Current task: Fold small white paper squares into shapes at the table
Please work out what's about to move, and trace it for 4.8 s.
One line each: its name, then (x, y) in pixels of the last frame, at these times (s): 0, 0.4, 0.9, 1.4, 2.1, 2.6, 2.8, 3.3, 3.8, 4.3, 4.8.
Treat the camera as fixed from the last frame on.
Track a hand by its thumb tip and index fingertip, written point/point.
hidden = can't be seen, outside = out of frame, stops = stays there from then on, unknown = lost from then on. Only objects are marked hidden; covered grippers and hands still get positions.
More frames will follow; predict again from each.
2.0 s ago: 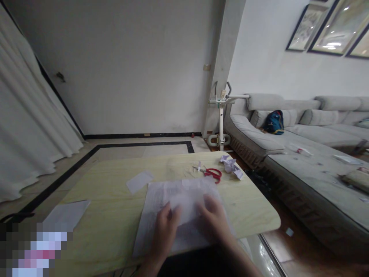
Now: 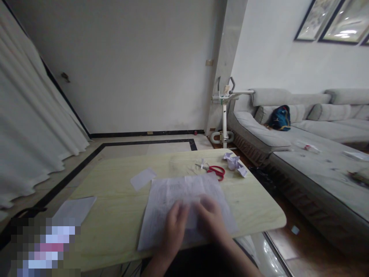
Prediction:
small white paper square: (191, 211) (193, 212) (192, 207) (194, 205) (194, 216) (194, 220) (195, 221) (194, 222) (195, 223) stops
left hand: (185, 206)/(184, 202) (190, 206)/(190, 207) (189, 206)/(187, 208) (189, 207)/(186, 206) (189, 207)/(189, 207) (190, 208)/(189, 209) (190, 207)/(189, 209) (190, 208)/(189, 210) (191, 208)/(190, 205) stops

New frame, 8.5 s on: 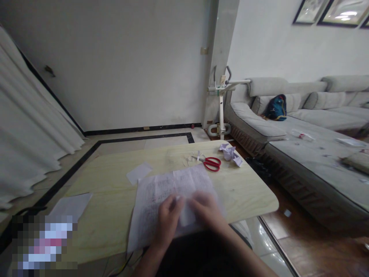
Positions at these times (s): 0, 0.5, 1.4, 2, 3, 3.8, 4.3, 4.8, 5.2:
small white paper square: (186, 212) (186, 211) (186, 212) (190, 211) (187, 208) (188, 203) stops

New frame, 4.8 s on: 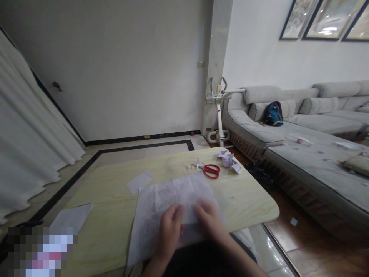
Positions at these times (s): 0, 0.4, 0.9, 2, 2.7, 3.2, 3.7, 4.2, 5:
small white paper square: (189, 212) (190, 212) (190, 212) (187, 214) (188, 215) (188, 218) (190, 222) (189, 222) (191, 213)
left hand: (185, 206)/(185, 212) (185, 206)/(185, 209) (186, 206)/(185, 210) (184, 209)/(184, 214) (180, 207)/(181, 208) (174, 208)/(174, 206) (177, 211)/(177, 208) (177, 211)/(177, 209) (182, 211)/(181, 208)
right hand: (194, 206)/(200, 215) (194, 205)/(200, 214) (194, 204)/(201, 214) (193, 208)/(188, 209) (192, 211)/(190, 217) (191, 212)/(188, 218) (192, 210)/(190, 214) (191, 209)/(193, 220) (193, 204)/(190, 210)

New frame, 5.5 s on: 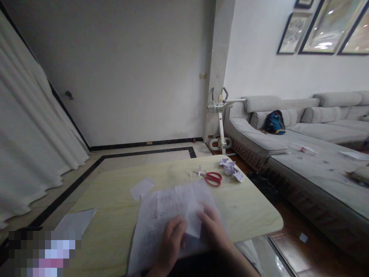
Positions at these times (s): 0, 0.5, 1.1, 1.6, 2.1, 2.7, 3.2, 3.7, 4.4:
left hand: (185, 222)/(183, 220) (190, 216)/(193, 227) (195, 220)/(199, 229) (195, 220)/(196, 233) (190, 216)/(192, 223) (191, 218)/(193, 223) (193, 220)/(194, 228) (190, 217)/(192, 222) (185, 212)/(185, 213)
right hand: (196, 211)/(193, 212) (199, 215)/(200, 218) (201, 222)/(198, 224) (208, 220)/(206, 222) (211, 207)/(208, 204) (197, 220)/(195, 224) (205, 219)/(205, 222) (200, 215)/(199, 219) (196, 210)/(197, 215)

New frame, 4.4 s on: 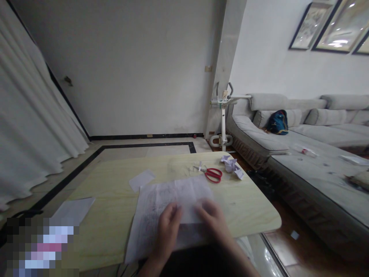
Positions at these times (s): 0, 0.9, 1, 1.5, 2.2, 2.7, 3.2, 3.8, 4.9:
left hand: (184, 206)/(184, 207) (183, 207)/(184, 208) (182, 206)/(183, 206) (185, 208)/(183, 198) (189, 212)/(187, 202) (190, 212)/(188, 202) (189, 213)/(189, 203) (185, 208)/(183, 204) (185, 206)/(185, 199)
right hand: (196, 205)/(196, 210) (195, 206)/(195, 208) (195, 206)/(194, 208) (195, 207)/(198, 215) (194, 209)/(196, 217) (194, 208)/(197, 217) (195, 208)/(194, 213) (194, 209)/(195, 205) (200, 216)/(192, 209)

